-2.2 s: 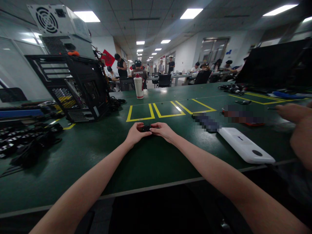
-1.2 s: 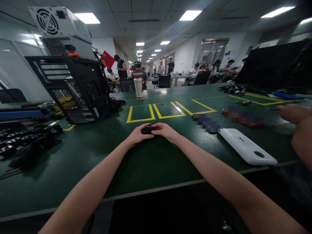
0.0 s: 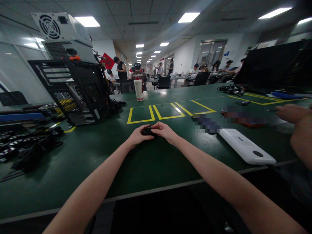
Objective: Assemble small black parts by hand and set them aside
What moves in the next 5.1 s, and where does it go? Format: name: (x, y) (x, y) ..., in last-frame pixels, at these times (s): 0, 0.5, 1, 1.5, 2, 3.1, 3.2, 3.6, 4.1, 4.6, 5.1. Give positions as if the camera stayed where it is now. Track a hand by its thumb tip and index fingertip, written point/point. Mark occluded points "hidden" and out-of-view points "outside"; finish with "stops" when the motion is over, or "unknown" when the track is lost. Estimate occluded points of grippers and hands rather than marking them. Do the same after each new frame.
black mouse top shell: (148, 131) (148, 131) (148, 131) (148, 130) (153, 131) (151, 133) (152, 134) (153, 134) (160, 140) (163, 135) (164, 134)
right hand: (153, 131)/(152, 128) (152, 131)/(152, 129) (152, 131)/(151, 128) (152, 131)/(151, 126) (153, 136)/(152, 129) (156, 138)/(153, 131) (156, 136)/(154, 130) (157, 136)/(157, 136) (157, 148)/(155, 134) (160, 140)/(160, 131) (162, 138)/(161, 132)

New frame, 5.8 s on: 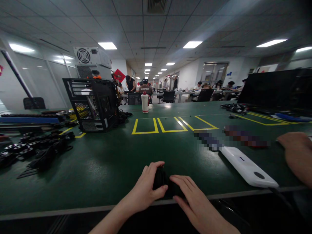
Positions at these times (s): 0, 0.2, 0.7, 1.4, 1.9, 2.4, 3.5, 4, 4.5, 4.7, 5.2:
black mouse base: (158, 179) (156, 189) (146, 198) (86, 184) (66, 177) (58, 170) (147, 145) (147, 143) (150, 141) (150, 142) (150, 144)
black mouse top shell: (174, 189) (171, 190) (154, 195) (88, 181) (69, 174) (60, 167) (148, 143) (148, 142) (152, 140) (152, 141) (151, 142)
left hand: (164, 189)/(164, 165) (159, 202)/(164, 174) (154, 215)/(155, 190) (94, 186)/(94, 173) (74, 178)/(73, 166) (66, 170)/(65, 161) (148, 150)/(147, 138) (150, 146)/(146, 137) (155, 148)/(155, 132) (154, 148)/(155, 134) (154, 149)/(155, 136)
right hand: (179, 196)/(169, 180) (172, 199)/(166, 172) (154, 209)/(154, 184) (157, 208)/(151, 196) (157, 210)/(150, 198) (165, 204)/(160, 204) (148, 146)/(147, 144) (152, 144)/(151, 141) (155, 144)/(154, 137) (155, 141)/(154, 138) (154, 146)/(154, 139)

